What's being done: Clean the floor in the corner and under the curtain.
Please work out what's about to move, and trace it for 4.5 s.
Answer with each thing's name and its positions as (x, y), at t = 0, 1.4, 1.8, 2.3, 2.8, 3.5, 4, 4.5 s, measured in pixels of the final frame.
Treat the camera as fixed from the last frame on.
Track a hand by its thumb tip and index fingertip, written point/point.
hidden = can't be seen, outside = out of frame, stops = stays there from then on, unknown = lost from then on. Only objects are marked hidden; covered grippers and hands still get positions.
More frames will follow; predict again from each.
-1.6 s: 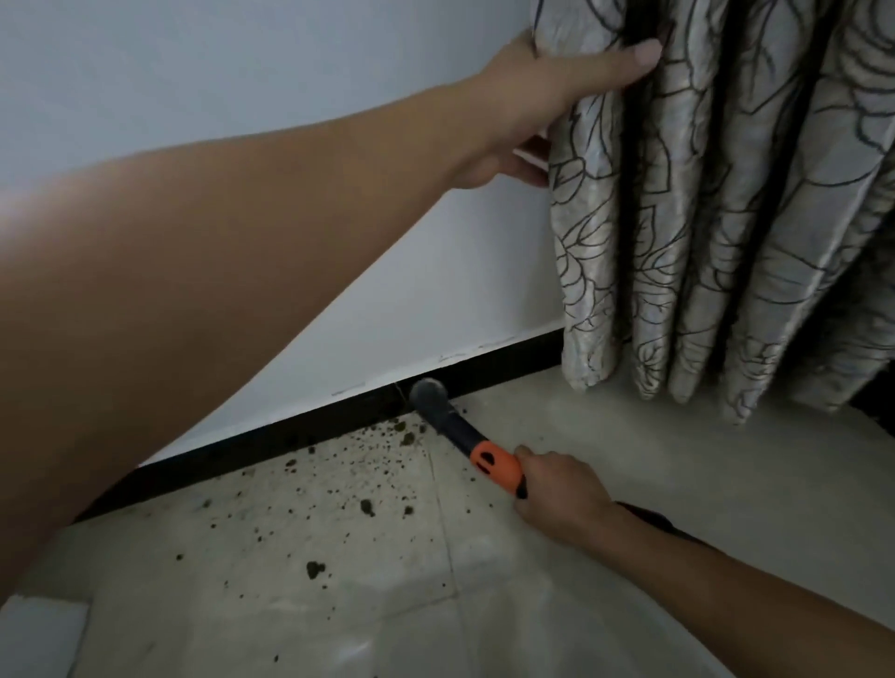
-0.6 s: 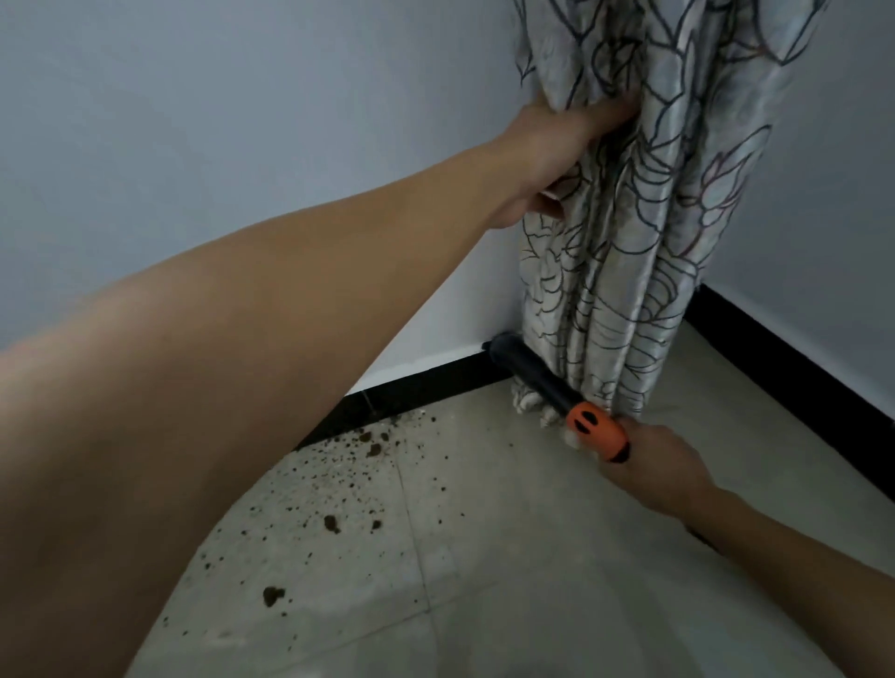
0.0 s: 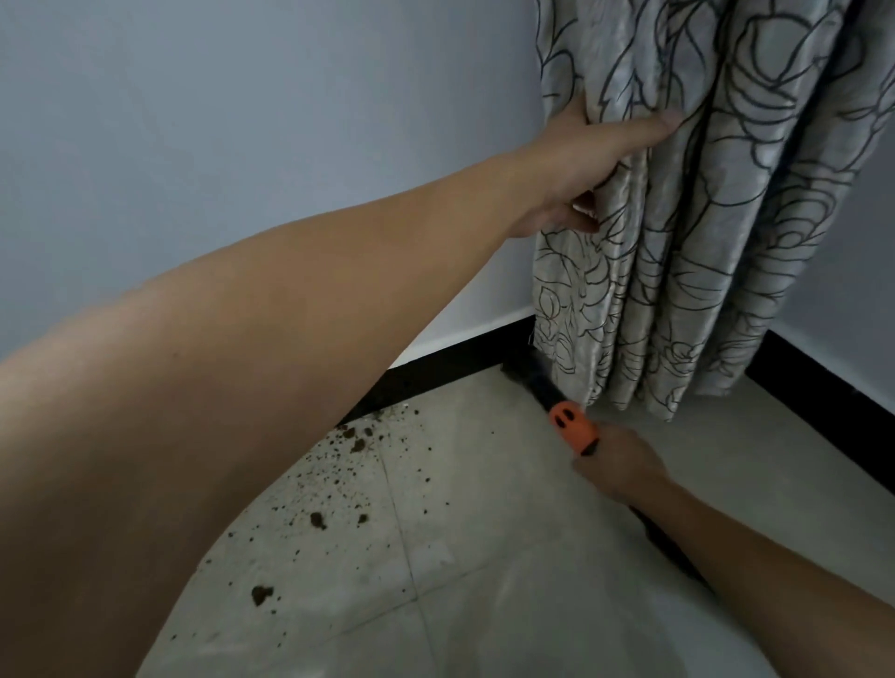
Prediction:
black and orange vacuum hose with brush nozzle: (569, 424) (568, 598) (571, 422) (531, 542) outside (513, 503) (463, 537) (354, 677)
gray floral curtain: (678, 203) (660, 216) (647, 215) (600, 228) (579, 238) (495, 252) stops
left hand: (674, 128)/(613, 123) (649, 177)/(598, 166) (627, 191)/(583, 182) (575, 206)/(541, 205) (503, 229)/(488, 232) (309, 460)/(310, 408) (253, 644)/(263, 595) (291, 593)/(295, 630)
right hand: (577, 465)/(584, 451) (590, 648)/(589, 614) (578, 465)/(591, 450) (554, 580)/(548, 550) outside/(544, 644) (527, 539)/(529, 508) (479, 575)/(479, 543) outside

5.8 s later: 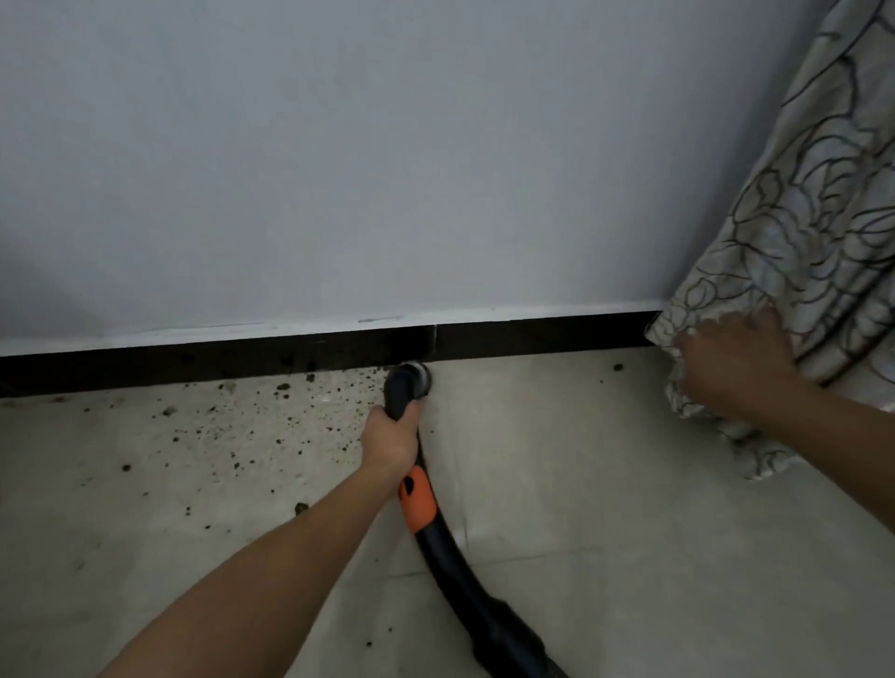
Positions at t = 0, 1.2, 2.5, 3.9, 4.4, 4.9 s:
black and orange vacuum hose with brush nozzle: (417, 499) (618, 455) (380, 467) (395, 458) (496, 474) (644, 619)
gray floral curtain: (811, 252) outside (610, 235) stops
left hand: (416, 401)/(407, 418) (634, 369)/(609, 378) (338, 381)/(333, 402) (359, 383)/(359, 403) (455, 418)/(444, 431) (567, 555)/(548, 559)
right hand: (686, 375)/(685, 353) (788, 367)/(783, 336) (478, 465)/(483, 410) (443, 543)/(453, 512) unknown

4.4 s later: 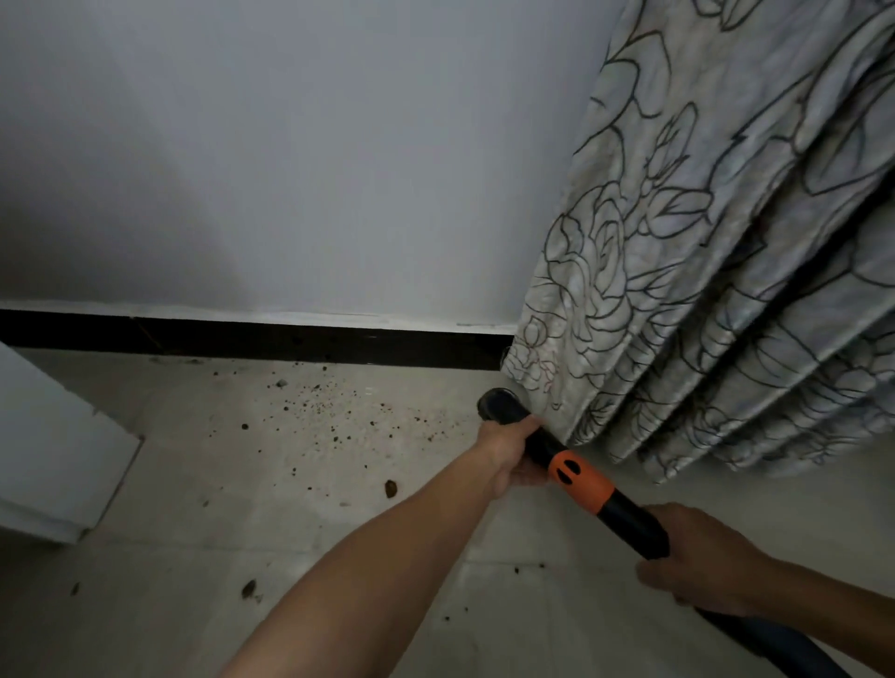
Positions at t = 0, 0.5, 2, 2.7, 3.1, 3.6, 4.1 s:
black and orange vacuum hose with brush nozzle: (578, 479) (727, 638) outside outside (490, 569) (421, 666) (357, 660)
left hand: (544, 422)/(528, 434) (651, 562)/(626, 567) outside (460, 616)/(454, 625) (444, 500)/(435, 512) (356, 588)/(358, 605) (293, 591)/(291, 606)

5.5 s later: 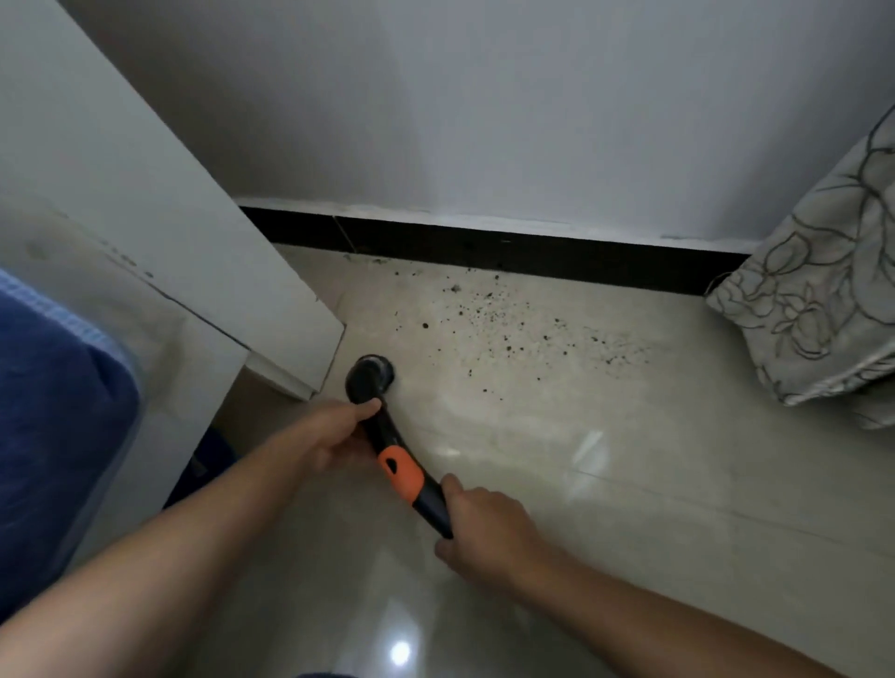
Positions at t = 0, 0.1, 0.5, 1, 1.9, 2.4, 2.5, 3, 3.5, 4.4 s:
black and orange vacuum hose with brush nozzle: (401, 474) (450, 477) (383, 419) (523, 488) (685, 537) (711, 463) (724, 463) (716, 487) (682, 454) (588, 391)
left hand: (383, 409)/(385, 425) (427, 405)/(428, 424) (363, 359)/(361, 379) (502, 412)/(496, 430) (675, 447)/(650, 449) (701, 388)/(673, 388) (715, 384)/(687, 381) (697, 405)/(669, 398) (661, 375)/(638, 376) (567, 323)/(553, 336)
right hand: (442, 535)/(448, 493) (485, 536)/(491, 496) (417, 468)/(423, 439) (550, 554)/(556, 489) (695, 612)/(719, 591) (729, 539)/(751, 516) (737, 528)/(755, 494) (713, 523)/(725, 478) (682, 485)/(694, 442) (588, 424)/(596, 389)

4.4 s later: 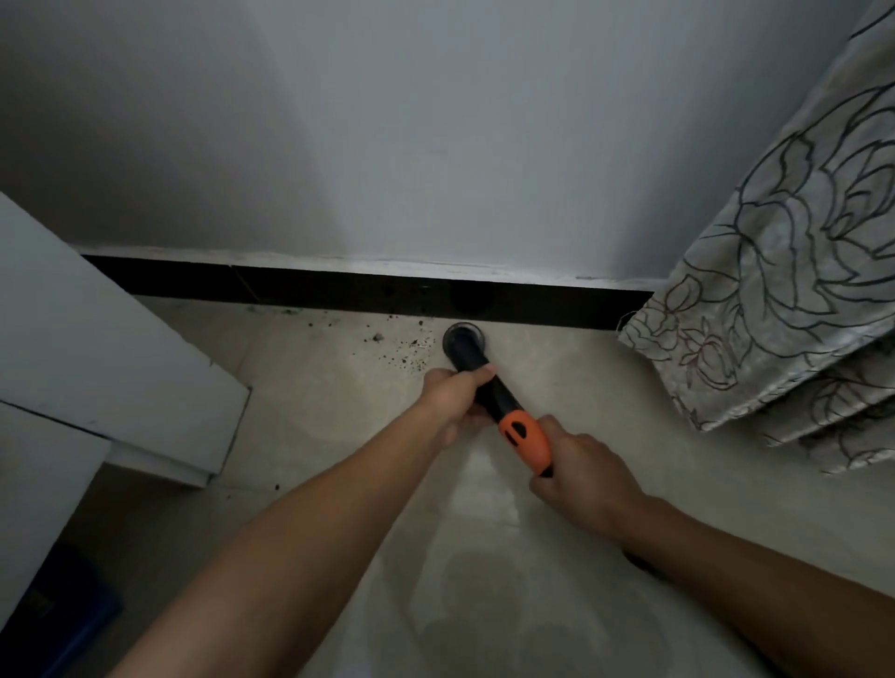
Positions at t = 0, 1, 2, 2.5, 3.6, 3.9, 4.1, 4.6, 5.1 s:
black and orange vacuum hose with brush nozzle: (526, 439) (448, 380) (404, 406) (476, 450) (352, 331) (509, 364) (629, 386) (780, 419) outside
gray floral curtain: (797, 280) (797, 280) (797, 280) (797, 280) (797, 280) (797, 280) (797, 280) outside outside
left hand: (497, 369)/(483, 382) (409, 330)/(399, 344) (360, 353)/(364, 370) (441, 381)/(439, 398) (314, 285)/(315, 297) (462, 311)/(451, 321) (570, 326)/(553, 339) outside outside
right hand: (530, 475)/(533, 436) (452, 413)/(448, 381) (412, 417)/(407, 383) (490, 467)/(489, 431) (371, 346)/(363, 312) (517, 378)/(514, 339) (640, 407)/(639, 359) (796, 445)/(800, 394) outside

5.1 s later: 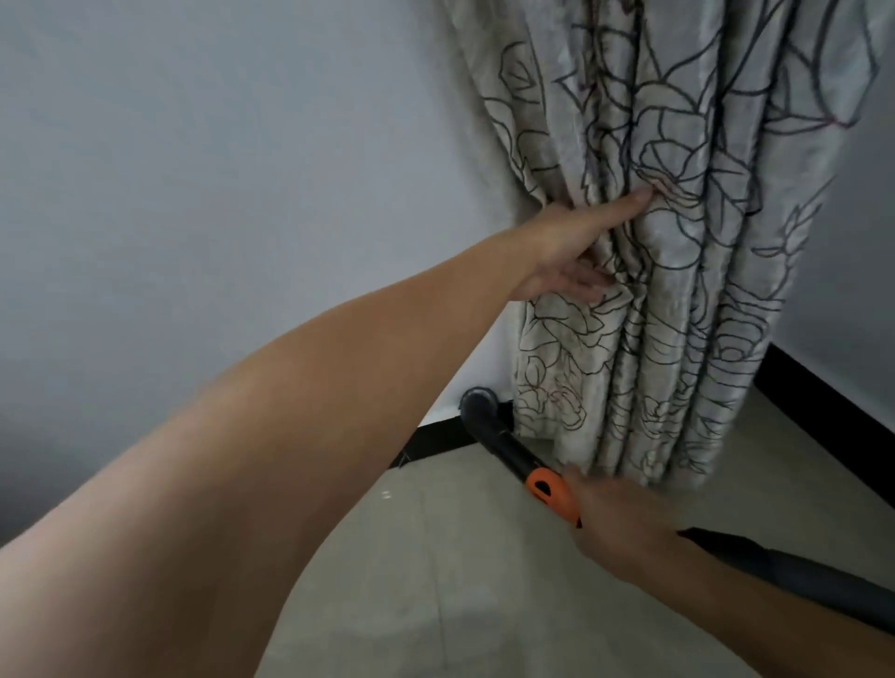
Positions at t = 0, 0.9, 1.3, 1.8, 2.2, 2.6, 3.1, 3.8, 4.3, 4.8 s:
black and orange vacuum hose with brush nozzle: (552, 495) (677, 569) (860, 587) (769, 443) (857, 532) (791, 414) outside hidden hidden hidden
gray floral curtain: (664, 238) (731, 250) (595, 235) (504, 276) (511, 266) (516, 252) (636, 333) hidden hidden hidden
left hand: (651, 202)/(600, 215) (729, 328)/(681, 361) (697, 381)/(701, 349) (640, 413)/(656, 406) (637, 395)/(638, 383) (631, 372)/(624, 357) (813, 468)/(801, 462) outside unknown
right hand: (570, 503)/(560, 460) (689, 606)/(692, 571) (871, 638)/(882, 609) (776, 481)/(784, 469) (860, 573)/(884, 551) (794, 452)/(822, 431) outside unknown

